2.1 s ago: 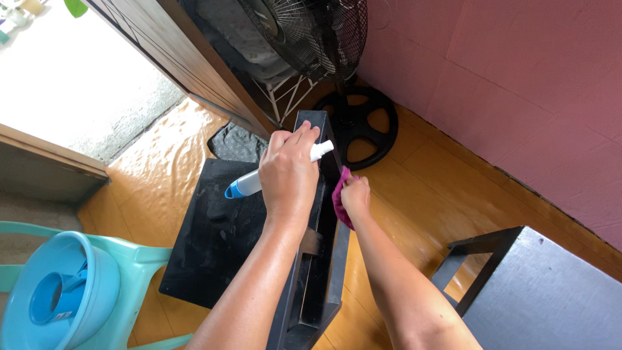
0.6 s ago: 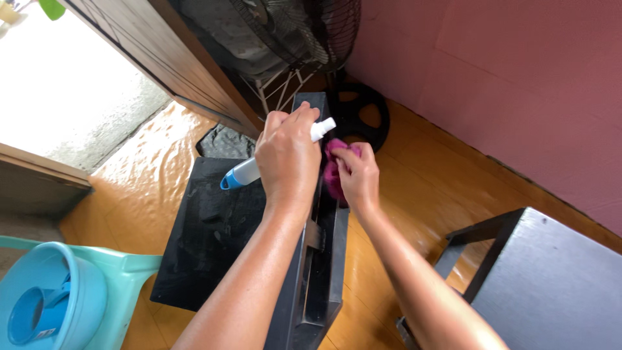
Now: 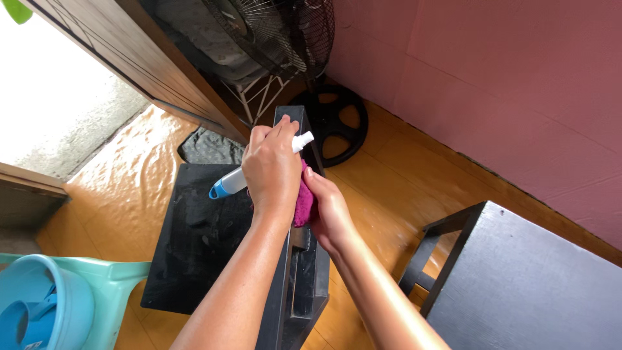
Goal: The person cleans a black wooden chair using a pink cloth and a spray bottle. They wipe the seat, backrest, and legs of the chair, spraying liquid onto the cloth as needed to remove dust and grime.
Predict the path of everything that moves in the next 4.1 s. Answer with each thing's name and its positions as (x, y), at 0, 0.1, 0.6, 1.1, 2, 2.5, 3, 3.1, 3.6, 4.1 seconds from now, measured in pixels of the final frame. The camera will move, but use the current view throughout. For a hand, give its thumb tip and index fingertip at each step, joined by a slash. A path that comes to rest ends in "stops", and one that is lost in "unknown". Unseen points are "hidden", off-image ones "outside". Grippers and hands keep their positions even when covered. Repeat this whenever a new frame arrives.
pink cloth: (303, 199) (304, 198) (304, 212) (306, 212) (337, 152) (339, 165) (345, 185) (345, 184) (345, 189) (341, 163)
left hand: (294, 140)/(294, 127) (294, 141)/(295, 126) (292, 143)/(294, 126) (292, 150)/(294, 130) (295, 154)/(295, 132) (293, 154)/(293, 129) (291, 144)/(293, 128) (292, 146)/(293, 132) (289, 141)/(292, 129) (291, 148)/(292, 128)
right hand: (311, 166)/(292, 164) (309, 159)/(291, 161) (305, 191)/(292, 182) (298, 227)/(286, 211) (312, 173)/(306, 163) (313, 187)/(307, 170) (319, 201)/(318, 188) (320, 200)/(318, 186) (317, 198)/(312, 186) (320, 189)/(309, 172)

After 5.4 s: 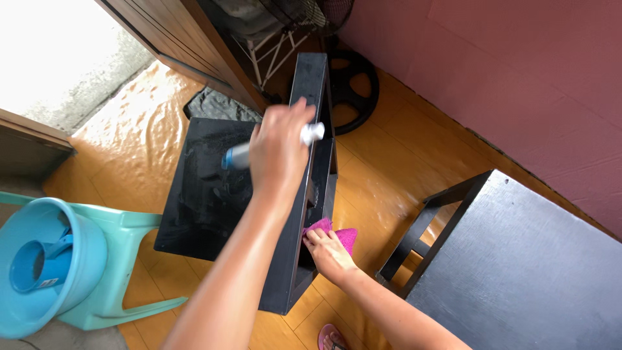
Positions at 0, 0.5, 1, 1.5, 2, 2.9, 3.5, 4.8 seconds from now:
white spray bottle with blue base: (269, 147) (243, 274) (248, 268) (245, 260) (247, 259) (243, 266) (247, 263) (229, 270)
pink cloth: (332, 236) (315, 275) (309, 295) (307, 288) (299, 294) (307, 269) (354, 268) (286, 285)
left hand: (302, 138)/(310, 108) (268, 244)/(267, 227) (258, 242)/(256, 232) (256, 242)/(253, 233) (257, 246)/(254, 235) (254, 247)/(254, 239) (258, 248)/(255, 239) (239, 253)/(235, 261)
right hand: (316, 253)/(305, 240) (315, 265)/(296, 261) (315, 284)/(291, 276) (316, 285)/(287, 269) (306, 283)/(280, 274) (321, 280)/(299, 262) (335, 270)/(317, 262) (301, 277)/(291, 236)

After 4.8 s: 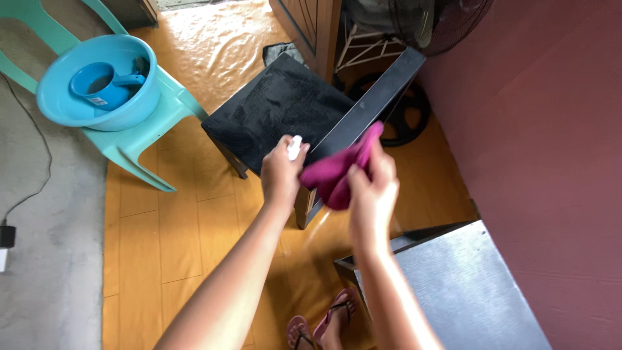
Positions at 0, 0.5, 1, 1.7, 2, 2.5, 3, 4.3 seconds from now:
white spray bottle with blue base: (292, 152) (290, 174) (285, 163) (280, 184) (278, 186) (282, 183) (279, 201) (267, 232)
pink cloth: (340, 170) (340, 147) (328, 146) (391, 78) (396, 71) (394, 81) (327, 157) (316, 211)
left hand: (307, 144)/(298, 149) (308, 170)/(302, 169) (301, 152)/(296, 155) (328, 176)/(310, 158) (328, 181)/(311, 165) (331, 179)/(314, 160) (296, 186)/(300, 180) (270, 240)/(277, 226)
right hand: (354, 170)/(364, 140) (349, 144)/(342, 108) (316, 168)/(311, 153) (377, 66)/(379, 65) (400, 43)/(407, 48) (376, 86)/(395, 65) (316, 169)/(312, 154) (314, 229)/(297, 212)

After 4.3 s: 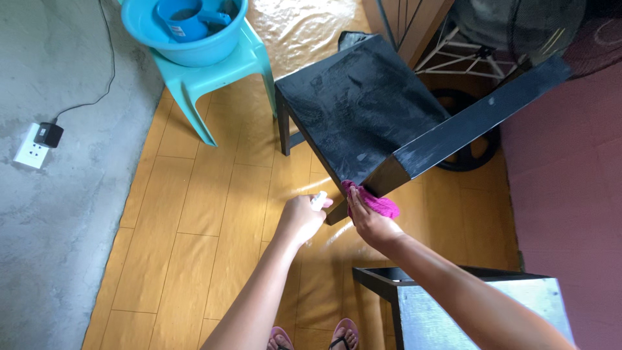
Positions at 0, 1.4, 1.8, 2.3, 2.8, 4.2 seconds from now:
white spray bottle with blue base: (317, 203) (324, 185) (372, 162) (356, 164) (338, 188) (329, 218)
pink cloth: (372, 201) (392, 192) (416, 154) (468, 137) (416, 179) (388, 208)
left hand: (318, 213)/(328, 201) (329, 188)/(338, 166) (382, 158)/(398, 140) (367, 161)/(389, 153) (343, 193)/(350, 182) (345, 215)/(350, 187)
right hand: (363, 219)/(352, 195) (379, 212)/(365, 187) (415, 176)/(409, 138) (459, 165)/(486, 123) (417, 187)/(429, 172) (371, 217)/(365, 210)

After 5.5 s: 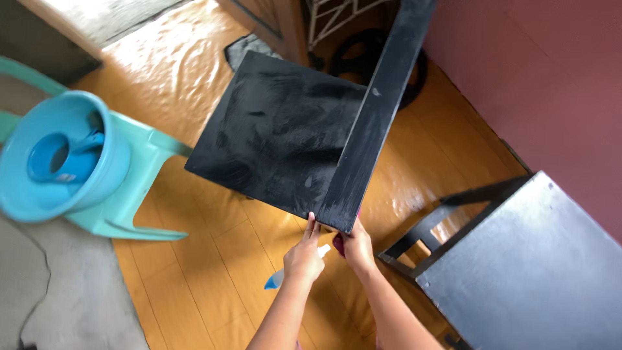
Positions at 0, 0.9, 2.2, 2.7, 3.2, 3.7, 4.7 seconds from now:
white spray bottle with blue base: (294, 269) (286, 246) (176, 199) (168, 203) (196, 171) (185, 170) (182, 166)
pink cloth: (342, 239) (329, 258) (244, 181) (277, 188) (217, 173) (263, 193) (267, 200)
left hand: (322, 250)/(315, 217) (312, 239)/(322, 214) (208, 198)/(217, 164) (201, 197)/(209, 165) (194, 176)/(199, 148) (193, 173)/(205, 154) (186, 174)/(201, 157)
right hand: (343, 232)/(341, 218) (332, 251)/(336, 233) (236, 200)/(240, 181) (259, 200)/(281, 180) (202, 181)/(199, 167) (267, 200)/(245, 194) (263, 207)/(239, 194)

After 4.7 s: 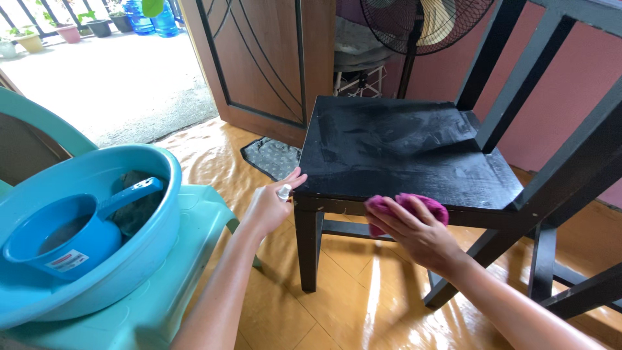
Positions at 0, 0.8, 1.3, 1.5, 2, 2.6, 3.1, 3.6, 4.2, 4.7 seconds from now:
white spray bottle with blue base: (278, 193) (306, 202) (364, 250) (363, 248) (369, 252) (373, 253) (373, 253) (377, 255) (415, 248) (415, 246)
pink cloth: (406, 211) (446, 213) (424, 207) (504, 224) (431, 227) (482, 236) (513, 221) (575, 209) (541, 215) (522, 215)
left hand: (283, 204)/(306, 174) (303, 205)/(312, 173) (398, 235)/(389, 191) (395, 234)/(402, 194) (394, 234)/(404, 198) (390, 232)/(404, 196) (385, 231)/(404, 198) (395, 233)/(405, 196) (453, 237)/(475, 196) (442, 235)/(466, 200)
right hand: (394, 234)/(363, 215) (429, 236)/(423, 208) (413, 224)/(406, 195) (477, 237)/(490, 209) (428, 251)/(416, 221) (464, 246)/(496, 224) (506, 240)/(509, 204) (553, 215)/(580, 186) (524, 213)/(588, 196) (509, 220)/(543, 198)

